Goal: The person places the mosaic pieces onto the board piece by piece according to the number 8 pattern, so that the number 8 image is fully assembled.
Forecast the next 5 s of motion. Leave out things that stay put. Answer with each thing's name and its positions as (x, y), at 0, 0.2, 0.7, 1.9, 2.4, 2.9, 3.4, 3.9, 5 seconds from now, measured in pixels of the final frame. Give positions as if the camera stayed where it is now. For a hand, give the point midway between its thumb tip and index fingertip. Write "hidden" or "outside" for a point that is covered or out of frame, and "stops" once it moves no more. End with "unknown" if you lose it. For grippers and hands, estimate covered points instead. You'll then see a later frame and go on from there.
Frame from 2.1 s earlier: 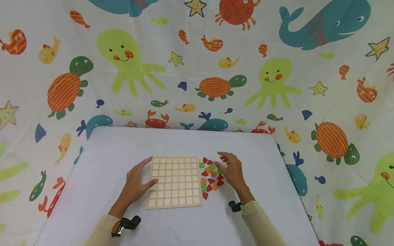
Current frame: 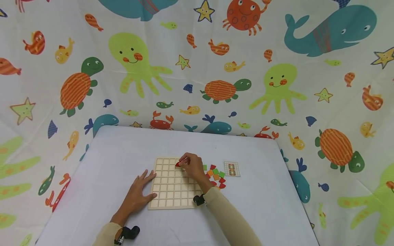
orange square tile: (210, 173) (210, 173) (210, 173) (210, 173) (210, 173) (210, 172) (209, 170) (191, 166) (178, 167)
right hand: (175, 163) (170, 165) (169, 168) (203, 165) (205, 168) (206, 173) (206, 171) (188, 167) (175, 168)

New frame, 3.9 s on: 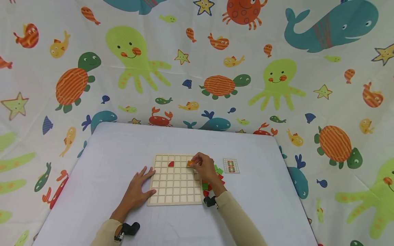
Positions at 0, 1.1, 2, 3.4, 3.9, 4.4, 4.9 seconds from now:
orange square tile: (190, 163) (177, 164) stops
red quarter-circle tile: (212, 164) (212, 164) (211, 162) (187, 162) (183, 162) stops
right hand: (187, 164) (174, 165) (205, 161) (183, 162) (178, 162) (180, 164) (199, 162)

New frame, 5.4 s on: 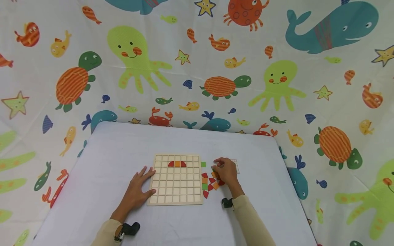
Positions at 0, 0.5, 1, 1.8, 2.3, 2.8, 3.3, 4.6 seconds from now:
green square tile: (214, 167) (212, 168) (211, 170) (188, 167) (172, 170) stops
green square tile: (203, 164) (203, 164) (203, 164) (203, 164) (203, 164) (203, 164) (204, 164) (188, 168)
right hand: (210, 165) (208, 167) (206, 169) (184, 166) (169, 169) (169, 170) (197, 164) (185, 166)

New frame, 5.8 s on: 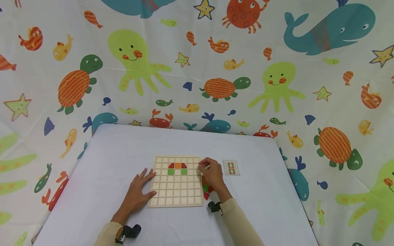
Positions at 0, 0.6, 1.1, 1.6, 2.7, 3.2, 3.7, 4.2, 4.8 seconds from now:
red quarter-circle tile: hidden (205, 176) (199, 173) (174, 177) (171, 178) stops
right hand: (194, 167) (200, 177) (195, 175) (171, 177) (179, 177) (202, 175) (205, 178) (214, 174) (206, 177)

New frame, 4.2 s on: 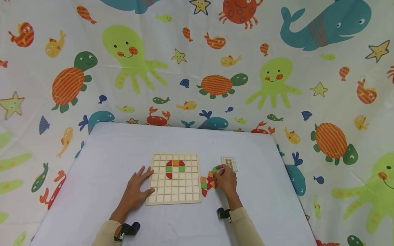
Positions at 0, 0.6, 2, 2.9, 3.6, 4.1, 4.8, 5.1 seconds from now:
orange square tile: (211, 174) (206, 176) (184, 171) (176, 175) stops
orange square tile: (203, 180) (203, 180) (203, 180) (203, 180) (203, 181) (203, 182) (199, 174) (192, 172)
right hand: (211, 171) (204, 174) (182, 171) (173, 176) (187, 175) (199, 182) (195, 173) (189, 171)

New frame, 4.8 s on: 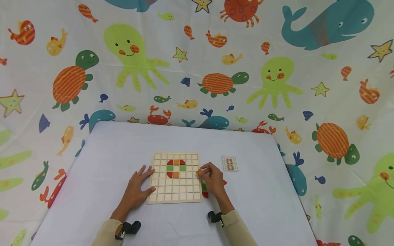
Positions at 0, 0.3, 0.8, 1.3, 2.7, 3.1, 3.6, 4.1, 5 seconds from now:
orange square tile: (200, 173) (193, 171) (182, 179) (176, 181) stops
red quarter-circle tile: (218, 177) (218, 177) (218, 177) (218, 177) (218, 176) (218, 176) (206, 173) (185, 175) (182, 174)
right hand: (196, 172) (189, 170) (178, 178) (171, 181) (210, 174) (215, 178) (201, 174) (181, 174) (179, 175)

